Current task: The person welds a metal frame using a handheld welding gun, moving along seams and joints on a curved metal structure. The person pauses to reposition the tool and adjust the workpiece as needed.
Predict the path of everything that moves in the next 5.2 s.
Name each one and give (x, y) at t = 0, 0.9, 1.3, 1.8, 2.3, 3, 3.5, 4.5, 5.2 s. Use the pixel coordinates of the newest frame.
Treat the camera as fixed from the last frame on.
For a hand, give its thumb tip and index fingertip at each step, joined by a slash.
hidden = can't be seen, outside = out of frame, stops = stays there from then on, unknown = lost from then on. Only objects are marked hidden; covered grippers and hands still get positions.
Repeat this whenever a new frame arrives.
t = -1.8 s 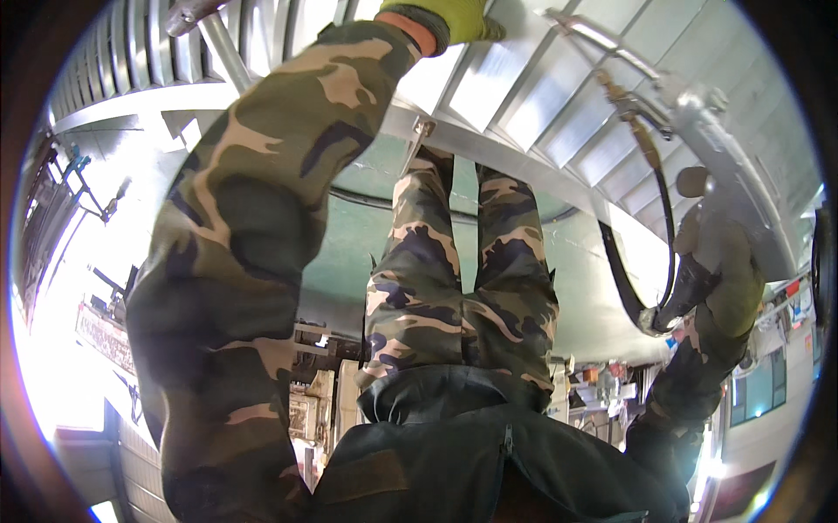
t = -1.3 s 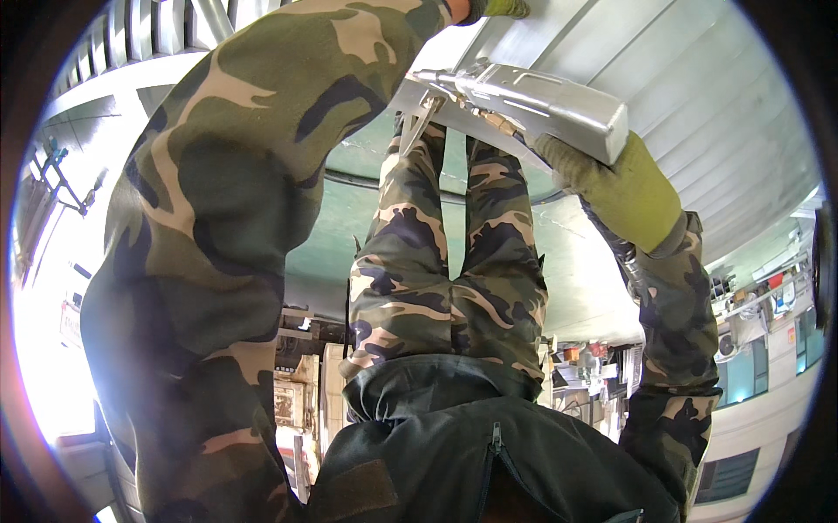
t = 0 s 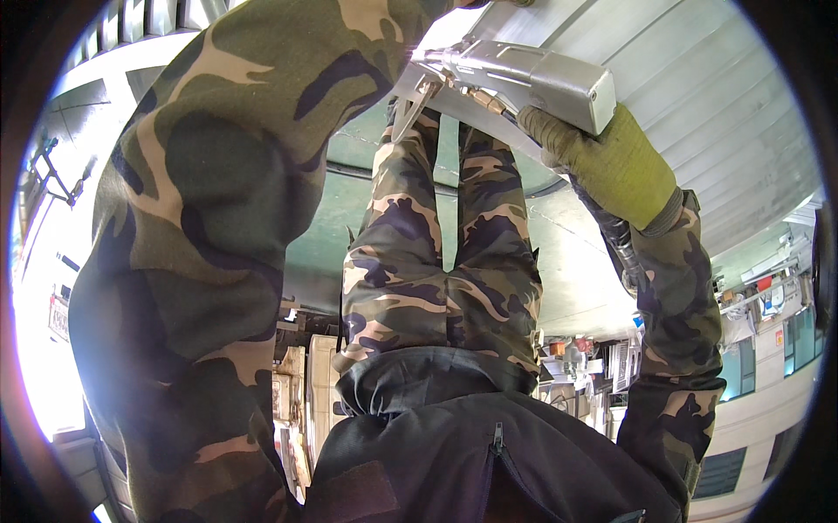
silver handheld welding gun: (532, 75) (553, 100) (563, 114) (585, 121) (553, 101) (551, 110) (567, 126) (621, 167) (604, 145)
left hand: outside outside outside outside outside outside outside outside (542, 38)/(545, 8)
right hand: (523, 130)/(517, 97) (543, 141)/(552, 127) (548, 156)/(556, 142) (574, 163)/(574, 148) (549, 145)/(550, 130) (544, 152)/(550, 134) (556, 162)/(559, 149) (612, 201)/(607, 181) (596, 181)/(596, 161)

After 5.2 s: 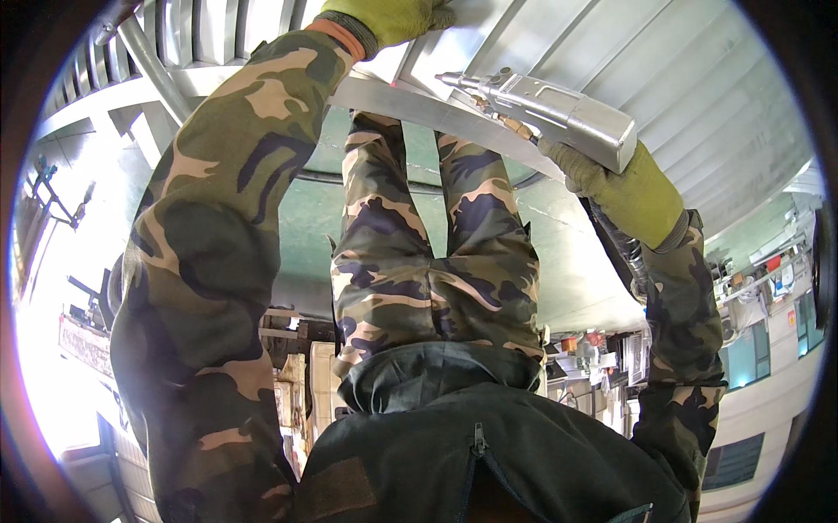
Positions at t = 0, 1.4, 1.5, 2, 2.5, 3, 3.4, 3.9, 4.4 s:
silver handheld welding gun: (560, 112) (530, 105) (526, 103) (523, 108) (534, 115) (542, 126) (550, 132) (556, 139) (584, 142)
left hand: (476, 12)/outside (485, 12)/outside (483, 12)/outside (463, 7)/(459, 4) (458, 7)/(466, 7) (466, 0)/outside (464, 1)/outside (460, 3)/outside outside
right hand: (554, 152)/(557, 132) (526, 144)/(531, 122) (522, 140)/(527, 119) (519, 145)/(524, 124) (527, 148)/(531, 126) (533, 156)/(535, 134) (537, 161)/(539, 138) (544, 171)/(545, 150) (573, 181)/(568, 163)

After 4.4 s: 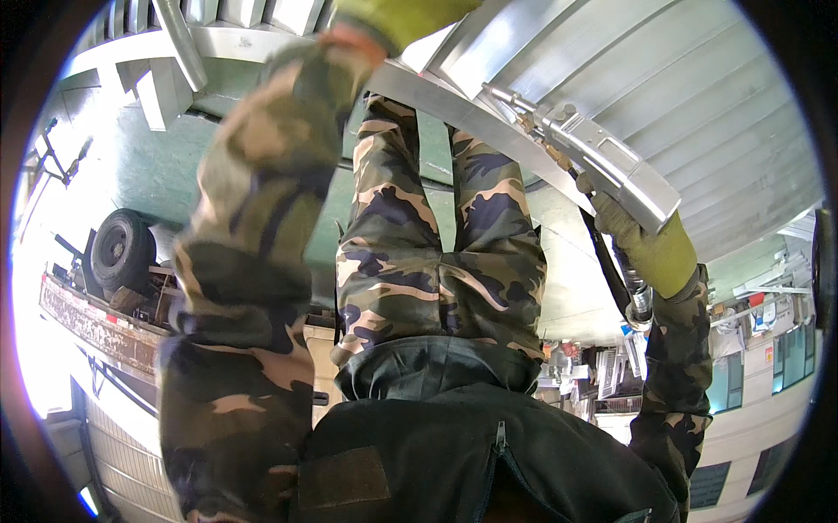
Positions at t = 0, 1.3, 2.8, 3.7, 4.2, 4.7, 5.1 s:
silver handheld welding gun: (611, 161) (589, 131) (578, 132) (588, 144) (600, 145) (588, 138) (587, 134)
left hand: outside (649, 306)/(648, 279) (643, 304)/(642, 285) (648, 307)/(645, 288) (645, 310)/(648, 287) (639, 301)/(645, 282) (644, 303)/(642, 280)
right hand: (596, 197)/(591, 178) (569, 174)/(575, 148) (552, 189)/(565, 150) (563, 197)/(574, 164) (575, 198)/(583, 164) (564, 189)/(575, 158) (567, 185)/(574, 157)

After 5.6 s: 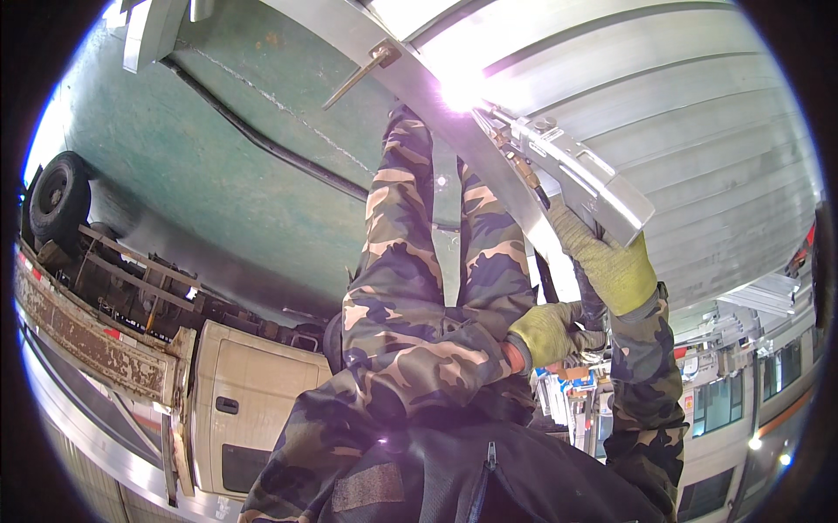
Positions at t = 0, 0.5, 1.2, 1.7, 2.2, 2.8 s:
silver handheld welding gun: (583, 175) (584, 182) (594, 188) stops

